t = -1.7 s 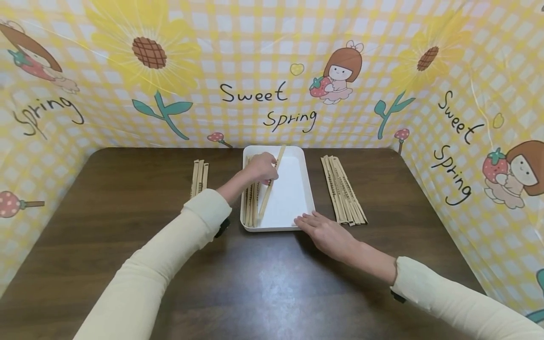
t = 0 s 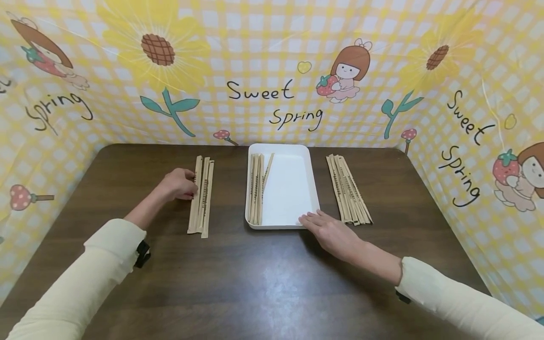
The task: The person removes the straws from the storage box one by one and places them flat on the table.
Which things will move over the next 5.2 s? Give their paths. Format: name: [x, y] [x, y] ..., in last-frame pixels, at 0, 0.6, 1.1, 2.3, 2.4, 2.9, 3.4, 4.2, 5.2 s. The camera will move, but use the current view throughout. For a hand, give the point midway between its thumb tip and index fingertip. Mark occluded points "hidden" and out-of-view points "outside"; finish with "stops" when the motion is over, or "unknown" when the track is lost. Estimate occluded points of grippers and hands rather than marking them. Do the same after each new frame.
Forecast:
paper-wrapped straw: hidden hidden hidden [260, 190] [260, 189] [261, 189] [260, 189] [255, 182] [213, 189]
left hand: [188, 183] [207, 171] [244, 164] [258, 176] [256, 176] [255, 180] [255, 179] [246, 167] [206, 176]

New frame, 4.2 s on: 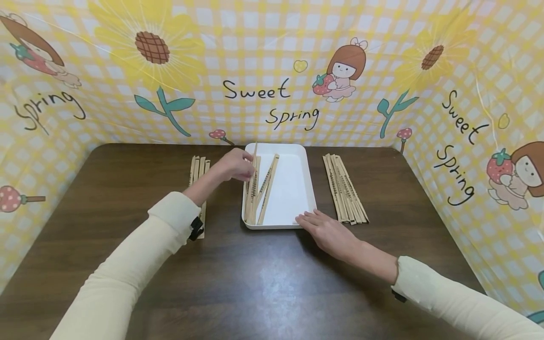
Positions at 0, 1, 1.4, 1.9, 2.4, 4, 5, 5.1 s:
paper-wrapped straw: [252, 181] [209, 189] stops
paper-wrapped straw: [264, 185] [264, 185] [264, 185] [264, 185] [264, 185] [265, 187] [267, 174] [266, 174]
left hand: [243, 167] [202, 176] [200, 178] [218, 171] [247, 171] [259, 177] [259, 169] [259, 162]

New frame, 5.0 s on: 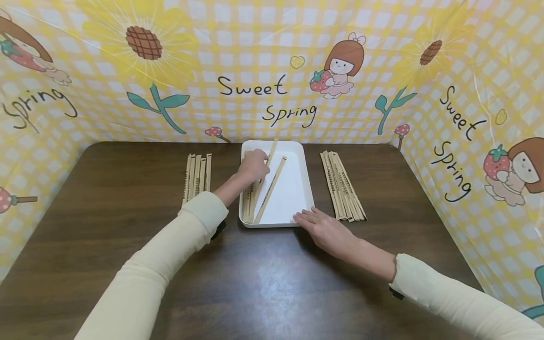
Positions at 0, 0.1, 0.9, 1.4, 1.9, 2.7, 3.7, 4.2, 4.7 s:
paper-wrapped straw: [264, 172] [263, 172] [247, 172] [219, 174] [202, 183] [202, 192] [202, 192] hidden hidden
left hand: [256, 167] [256, 160] [238, 152] [211, 159] [194, 171] [192, 181] [236, 167] [256, 171] [264, 174]

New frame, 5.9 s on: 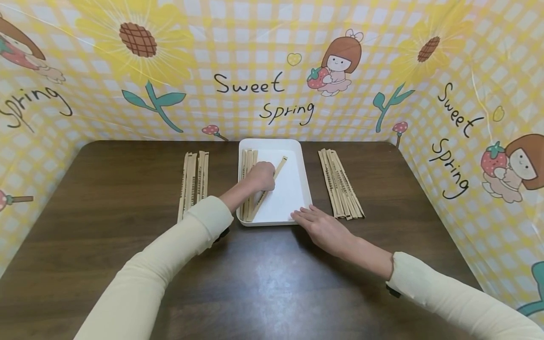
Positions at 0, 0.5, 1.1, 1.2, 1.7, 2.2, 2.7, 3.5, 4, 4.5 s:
paper-wrapped straw: [269, 189] [271, 184] [261, 177] [259, 175] [232, 174] [200, 180] [194, 184] [196, 188] hidden hidden
left hand: [260, 182] [265, 172] [253, 164] [251, 163] [225, 160] [192, 166] [186, 172] [188, 178] [212, 165] [238, 164]

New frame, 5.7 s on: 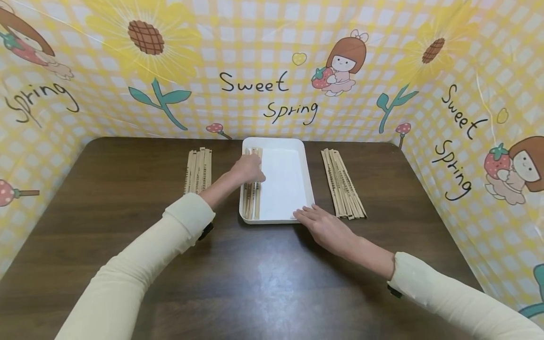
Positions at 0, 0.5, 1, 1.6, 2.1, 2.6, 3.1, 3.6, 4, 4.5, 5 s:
paper-wrapped straw: hidden [256, 184] [258, 184] [259, 184] [260, 185] [259, 181] [253, 175] [229, 173] [206, 179] [197, 185] [197, 185]
left hand: [249, 175] [251, 175] [251, 177] [251, 179] [253, 179] [253, 174] [246, 165] [221, 164] [200, 168] [184, 176] [185, 176]

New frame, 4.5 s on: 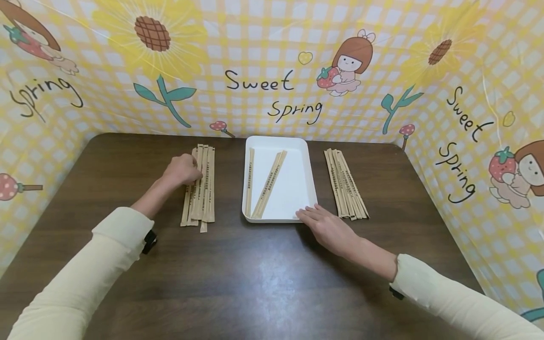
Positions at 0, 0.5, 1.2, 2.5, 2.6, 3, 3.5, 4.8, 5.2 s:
paper-wrapped straw: [268, 183] [268, 183] [268, 183] [267, 184] [267, 184] [267, 183] [266, 183] [264, 177] [259, 170]
left hand: [187, 174] [188, 173] [228, 160] [262, 177] [262, 178] [260, 178] [261, 180] [257, 175] [249, 166]

